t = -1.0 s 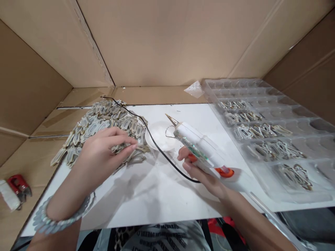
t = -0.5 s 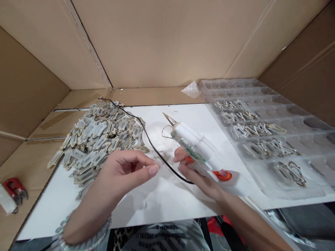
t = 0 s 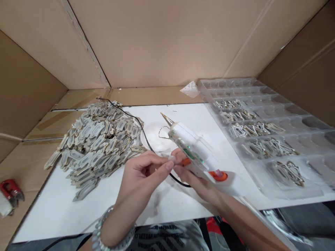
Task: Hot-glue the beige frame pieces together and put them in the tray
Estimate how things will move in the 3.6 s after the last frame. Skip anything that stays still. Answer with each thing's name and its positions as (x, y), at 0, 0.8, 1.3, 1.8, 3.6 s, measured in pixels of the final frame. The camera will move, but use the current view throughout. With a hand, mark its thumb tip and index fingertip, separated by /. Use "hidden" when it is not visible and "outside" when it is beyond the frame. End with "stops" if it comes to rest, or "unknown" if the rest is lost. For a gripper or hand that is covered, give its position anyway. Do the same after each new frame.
white hot glue gun with orange trigger: (191, 146) (193, 143) (184, 150) (185, 152) (176, 159)
beige frame piece with oval hole: hidden (136, 149) (135, 158) (153, 177) (161, 177)
small translucent white piece: (171, 160) (175, 157) (172, 164) (168, 171) hidden
left hand: (173, 162)/(173, 165) (136, 152)/(134, 146) (127, 158)/(129, 155) (152, 180)/(151, 171) (159, 183)/(166, 174)
right hand: (168, 163)/(177, 168) (174, 160)/(181, 165) (170, 171)/(173, 173) (168, 174)/(176, 175) (162, 175)/(164, 176)

